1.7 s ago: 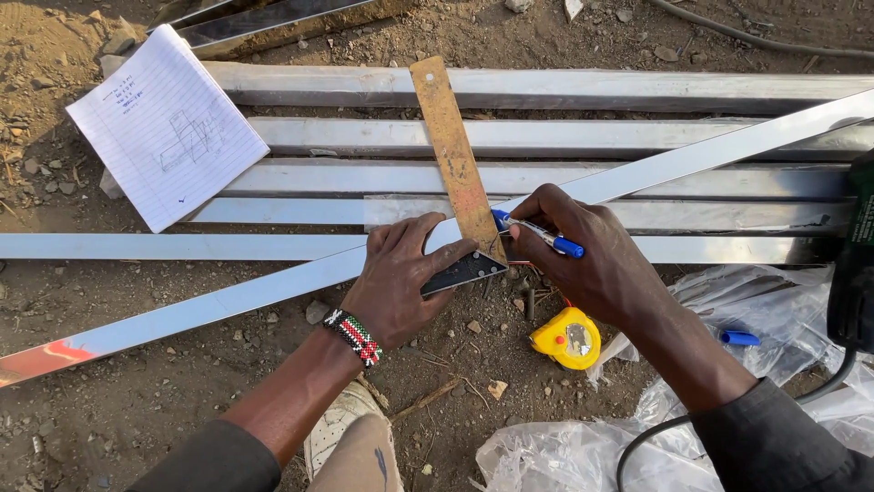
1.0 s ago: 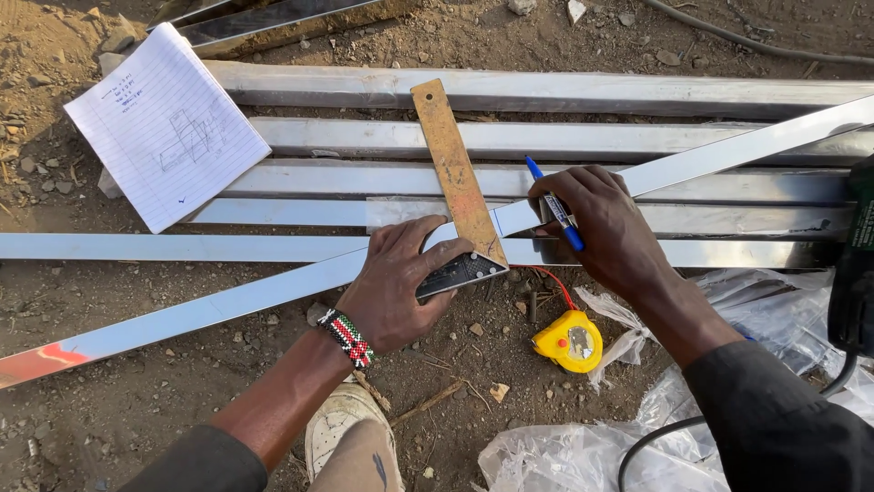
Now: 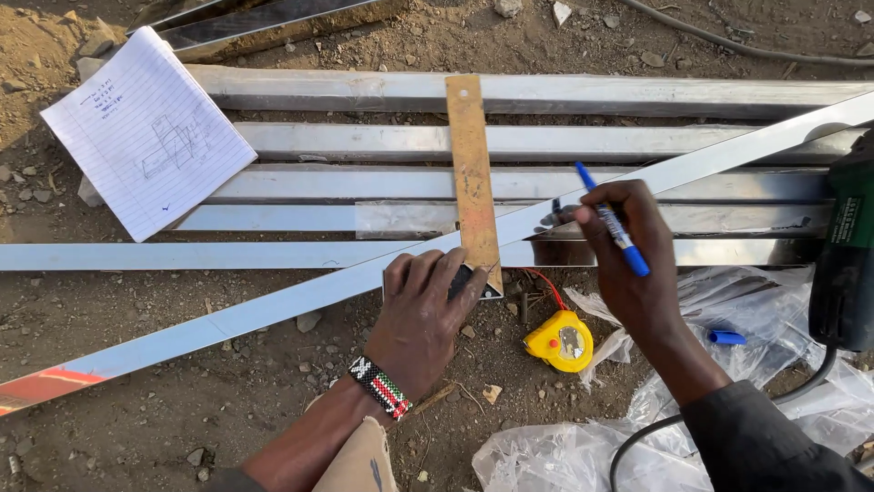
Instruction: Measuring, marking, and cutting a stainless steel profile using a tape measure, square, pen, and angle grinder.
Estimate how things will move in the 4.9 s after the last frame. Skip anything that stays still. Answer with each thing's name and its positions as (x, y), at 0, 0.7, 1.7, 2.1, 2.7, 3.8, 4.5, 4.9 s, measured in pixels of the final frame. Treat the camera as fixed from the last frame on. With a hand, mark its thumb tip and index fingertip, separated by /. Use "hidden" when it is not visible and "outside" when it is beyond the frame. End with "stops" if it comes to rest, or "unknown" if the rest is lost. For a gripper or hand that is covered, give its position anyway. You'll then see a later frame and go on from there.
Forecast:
try square with brass blade and black handle: (472, 191) (562, 194) (554, 149) (550, 143) (549, 141) (545, 141) (408, 138) (366, 138)
blue marker pen: (613, 223) (733, 173) (533, 182) (522, 188) (508, 190) (528, 164) (574, 183) (588, 190)
long polished steel profile: (457, 246) (468, 242) (452, 243) (447, 246) (440, 246) (450, 241) (449, 244) (437, 258)
left hand: (456, 308)/(485, 283) (532, 270)/(523, 261) (515, 242)/(522, 255) (510, 243)/(522, 252) (510, 240)/(520, 250) (508, 238)/(520, 248) (377, 215)/(391, 209) (341, 212)/(352, 220)
right hand: (584, 213)/(587, 204) (693, 138)/(697, 147) (502, 187)/(513, 197) (496, 191)/(503, 199) (489, 197)/(497, 200) (503, 168)/(508, 172) (553, 223)/(546, 192) (579, 226)/(559, 200)

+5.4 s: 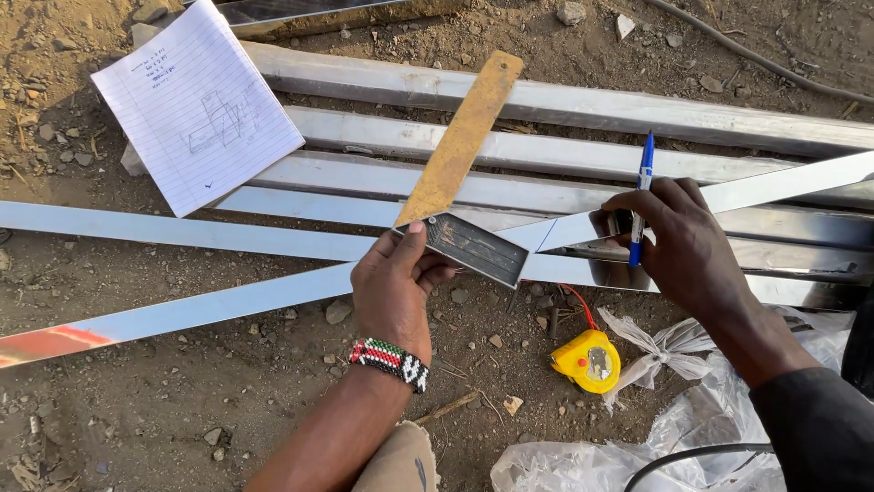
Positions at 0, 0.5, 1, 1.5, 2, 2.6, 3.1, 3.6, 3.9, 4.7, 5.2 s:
try square with brass blade and black handle: (448, 167) (595, 195) (595, 187) (606, 164) (609, 160) (608, 158) (575, 164) (409, 95) (410, 104) stops
blue marker pen: (642, 200) (767, 194) (698, 172) (615, 184) (590, 203) (608, 184) (789, 144) (727, 249) (623, 309) (755, 363) (687, 360)
blue pen cap: (753, 371) (753, 371) (753, 371) (753, 371) (753, 371) (753, 371) (753, 371) (753, 371) (753, 371) (741, 364) (611, 332)
left hand: (422, 230)/(431, 231) (572, 269)/(573, 268) (564, 244)/(566, 260) (568, 243)/(569, 255) (568, 244)/(569, 253) (568, 242)/(568, 253) (541, 223)/(543, 216) (413, 166)/(404, 179) (635, 257)/(623, 251) (643, 354)/(637, 352) (645, 352)/(631, 336)
right hand: (630, 237)/(611, 209) (726, 187)/(737, 178) (682, 152)/(643, 143) (587, 183)/(595, 194) (566, 200)/(581, 209) (587, 181)/(596, 188) (801, 126)/(780, 141) (740, 244)/(721, 250) (640, 290)/(617, 330) (753, 376)/(760, 357) (681, 360)/(660, 340)

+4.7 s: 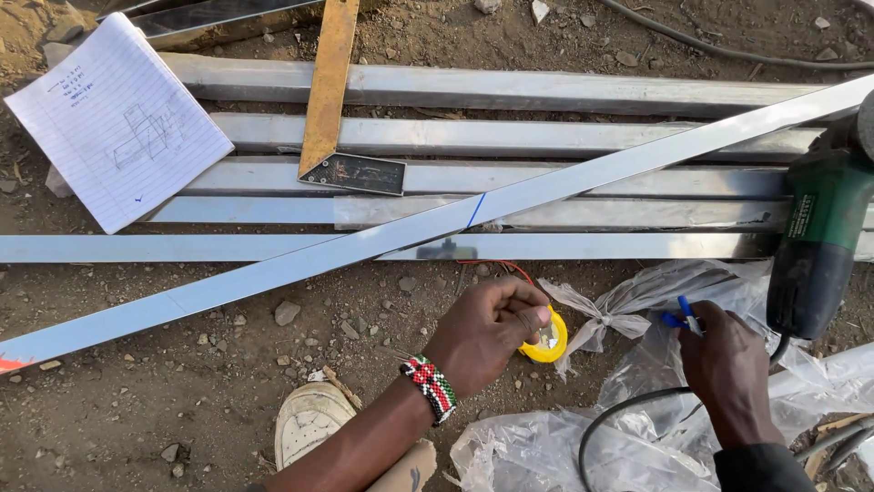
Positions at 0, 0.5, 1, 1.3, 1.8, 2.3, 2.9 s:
blue marker pen: (690, 318) (609, 319) (615, 296) (602, 293) (579, 305) (565, 315) (705, 306)
blue pen cap: (672, 320) (535, 299) (492, 252) (495, 254) (512, 278) (509, 291) (719, 269)
left hand: (549, 312)/(549, 313) (548, 309)/(539, 297) (481, 250)/(474, 231) (485, 251)/(476, 239) (509, 274)/(495, 260) (510, 295)/(489, 274) (500, 342)/(495, 344)
right hand: (677, 327)/(683, 310) (578, 312)/(564, 298) (639, 301)/(634, 294) (619, 299)/(616, 293) (577, 311)/(574, 292) (587, 318)/(578, 304) (769, 261)/(779, 269)

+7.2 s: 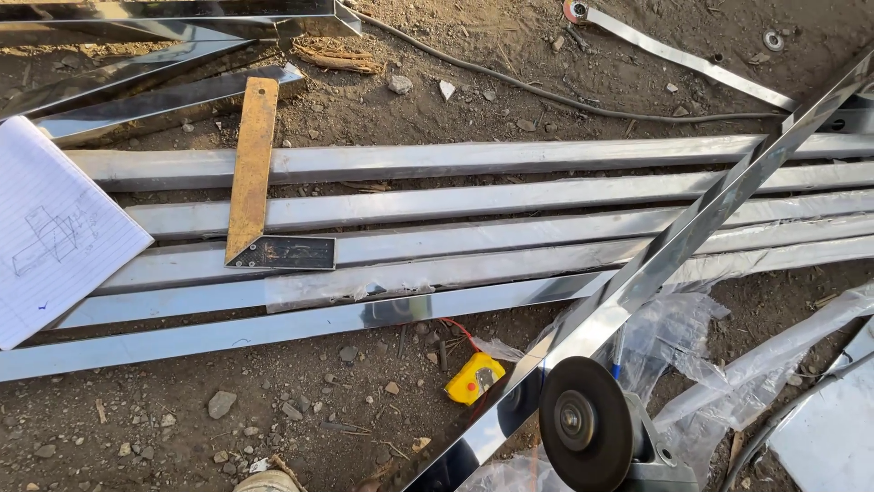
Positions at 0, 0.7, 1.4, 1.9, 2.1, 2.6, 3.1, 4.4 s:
long polished steel profile: hidden (525, 304) (553, 250) (551, 259) (547, 257) (544, 258) (544, 261) (540, 270)
green and black angle grinder: hidden (642, 436) (658, 423) (612, 419) (608, 412) (613, 406) (616, 402) (613, 425)

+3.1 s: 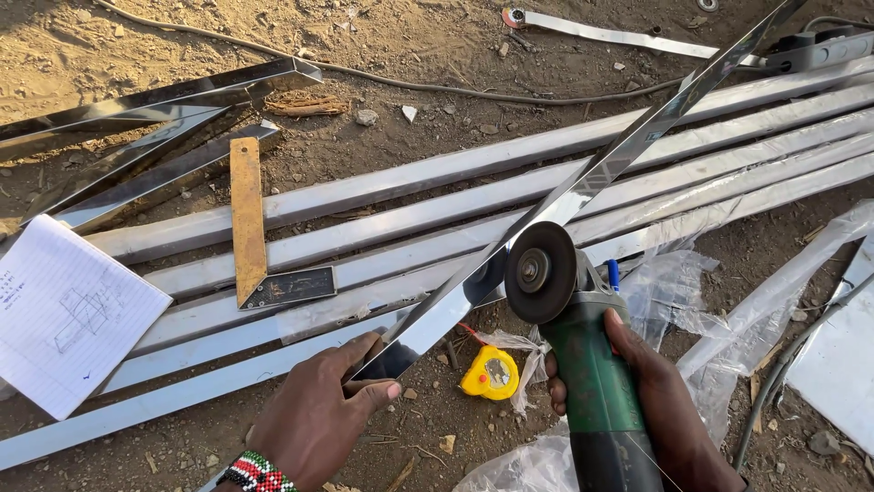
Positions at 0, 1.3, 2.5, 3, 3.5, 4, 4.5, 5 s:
long polished steel profile: (504, 254) (502, 262) (506, 268) (503, 266) (500, 268) (498, 270) stops
green and black angle grinder: (591, 366) (590, 387) (597, 355) (592, 361) (588, 367) (585, 371) (585, 357) (592, 350)
left hand: (396, 387)/(378, 332) (396, 395)/(379, 341) (402, 402)/(376, 347) stops
right hand: (609, 312)/(548, 336) (612, 334)/(548, 365) (618, 296)/(562, 327) (611, 302)/(550, 333) (607, 321)/(549, 352) (601, 323)/(540, 360) (602, 301)/(541, 347) (607, 296)/(548, 348)

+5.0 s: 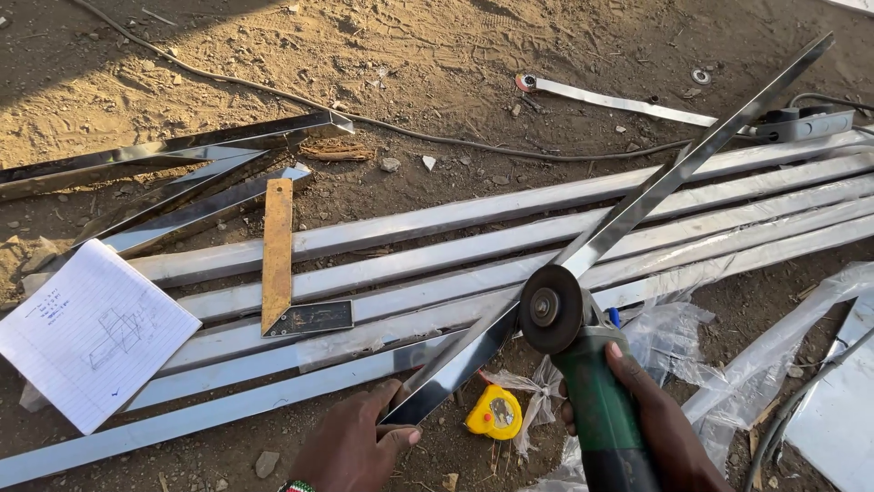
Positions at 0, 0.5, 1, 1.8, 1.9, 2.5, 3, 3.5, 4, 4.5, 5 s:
long polished steel profile: (508, 317) (439, 327) (425, 335) (422, 338) stops
green and black angle grinder: (595, 391) (626, 387) (578, 370) (578, 366) (580, 367) (563, 369) (563, 366) (551, 353) (539, 345) (541, 344) (558, 359)
left hand: (418, 435)/(398, 379) (339, 416)/(339, 385) (313, 429)/(326, 383) (312, 425)/(328, 378) (311, 431)/(328, 378) (312, 430)/(328, 376) (317, 432)/(328, 378) (320, 424)/(328, 376) (320, 421)/(326, 377) (322, 424)/(330, 372) (319, 424)/(330, 371)
right hand: (609, 342)/(554, 387) (619, 341)/(593, 335) (539, 317)/(539, 339) (536, 323)/(530, 328) (535, 321)/(532, 332) (516, 326)/(526, 361) (519, 321)/(526, 359) (503, 306)/(508, 348) (491, 294)/(492, 330) (492, 296)/(501, 343) (515, 312)/(521, 352)

